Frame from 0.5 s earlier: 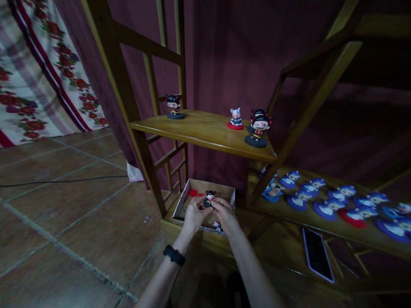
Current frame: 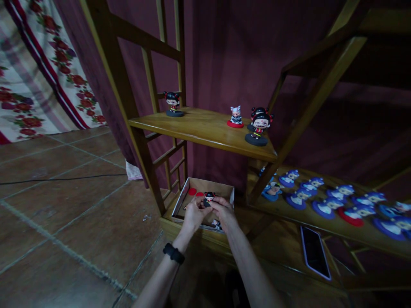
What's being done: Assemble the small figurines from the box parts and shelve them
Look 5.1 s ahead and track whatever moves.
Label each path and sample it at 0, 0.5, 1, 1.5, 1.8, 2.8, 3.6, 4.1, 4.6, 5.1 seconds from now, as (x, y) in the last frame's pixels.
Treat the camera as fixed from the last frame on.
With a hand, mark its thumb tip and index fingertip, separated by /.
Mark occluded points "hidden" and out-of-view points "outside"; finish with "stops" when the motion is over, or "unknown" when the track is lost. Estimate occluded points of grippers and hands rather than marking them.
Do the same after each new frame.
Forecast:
black-haired figurine with dark base: (208, 199) (209, 200) (209, 201) (209, 196) (208, 196) (207, 199) (211, 240) (211, 265) (207, 262) (213, 257)
left hand: (213, 209)/(210, 198) (212, 210)/(210, 199) (214, 210)/(210, 199) (214, 206)/(210, 197) (213, 205)/(209, 194) (212, 208)/(208, 196) (217, 254)/(214, 241) (222, 288)/(217, 269) (218, 283)/(212, 267) (218, 279)/(214, 258)
right hand: (211, 202)/(211, 199) (213, 199)/(214, 191) (212, 200)/(212, 193) (214, 199)/(216, 188) (213, 200)/(212, 193) (213, 204)/(214, 195) (222, 252)/(219, 236) (220, 273)/(218, 261) (215, 269)/(215, 258) (216, 268)/(216, 255)

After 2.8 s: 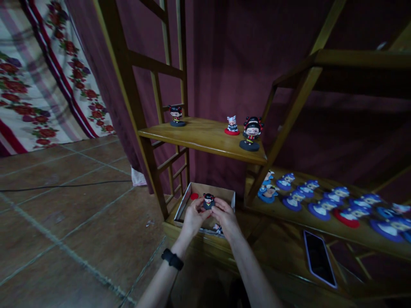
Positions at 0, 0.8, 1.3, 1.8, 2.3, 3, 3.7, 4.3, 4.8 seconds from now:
black-haired figurine with dark base: (208, 202) (211, 241) (211, 265) (208, 262) (213, 258) (213, 268) (212, 274) (214, 269) (215, 266)
left hand: (212, 210)/(208, 199) (217, 254)/(215, 243) (222, 288)/(217, 270) (218, 283)/(213, 268) (218, 279)/(214, 260) (213, 278)/(210, 266) (213, 283)/(209, 270) (216, 294)/(212, 266) (217, 282)/(216, 258)
right hand: (213, 207)/(214, 198) (221, 252)/(219, 237) (220, 273)/(218, 262) (215, 270)/(216, 259) (216, 268)/(217, 257) (215, 278)/(215, 264) (215, 286)/(215, 270) (219, 282)/(218, 265) (221, 280)/(221, 260)

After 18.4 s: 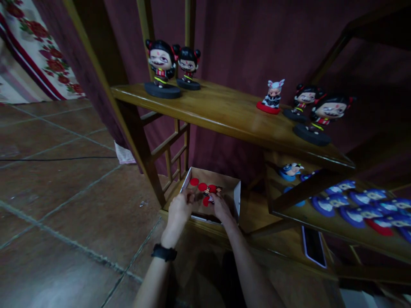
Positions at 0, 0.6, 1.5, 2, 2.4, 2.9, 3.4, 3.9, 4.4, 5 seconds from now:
white-haired figurine: (209, 198) (207, 200) (224, 196) (227, 197) (226, 193) (220, 196) (218, 199) (218, 199) (216, 198) (209, 198)
round red base: (206, 202) hidden hidden (212, 202) (214, 203) (215, 203) (215, 205) (214, 205) (213, 205) (207, 203)
right hand: (210, 204)/(208, 196) (208, 205)/(206, 201) (219, 199)/(220, 194) (226, 195)/(225, 194) (226, 195)/(226, 190) (218, 199)/(221, 192) (217, 200)/(219, 193) (216, 202)/(217, 196) stops

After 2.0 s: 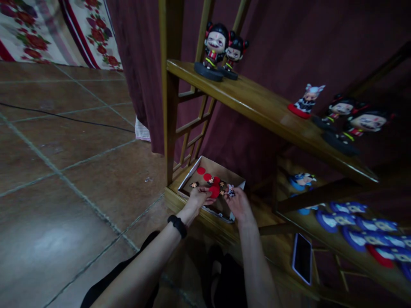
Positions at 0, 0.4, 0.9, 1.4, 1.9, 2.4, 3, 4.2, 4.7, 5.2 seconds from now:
white-haired figurine: (231, 191) (230, 186) (224, 188) (222, 189) (222, 190) (220, 189) (214, 187) (218, 185) (217, 190) (213, 193)
left hand: (216, 191)/(213, 191) (218, 192)/(214, 192) (218, 192)/(216, 194) (218, 190)/(216, 193) (218, 191)/(216, 194) (216, 191)/(214, 193) (213, 189)/(210, 191) (222, 198)/(218, 187) (223, 202)/(220, 194) (221, 205)/(217, 189)
right hand: (230, 188)/(229, 187) (230, 187)/(231, 184) (222, 190)/(226, 184) (220, 191)/(223, 185) (219, 192)/(221, 187) (218, 192)/(220, 187) (220, 190)/(220, 184) (221, 192)/(220, 188) (222, 194)/(220, 190) (222, 198)/(219, 193)

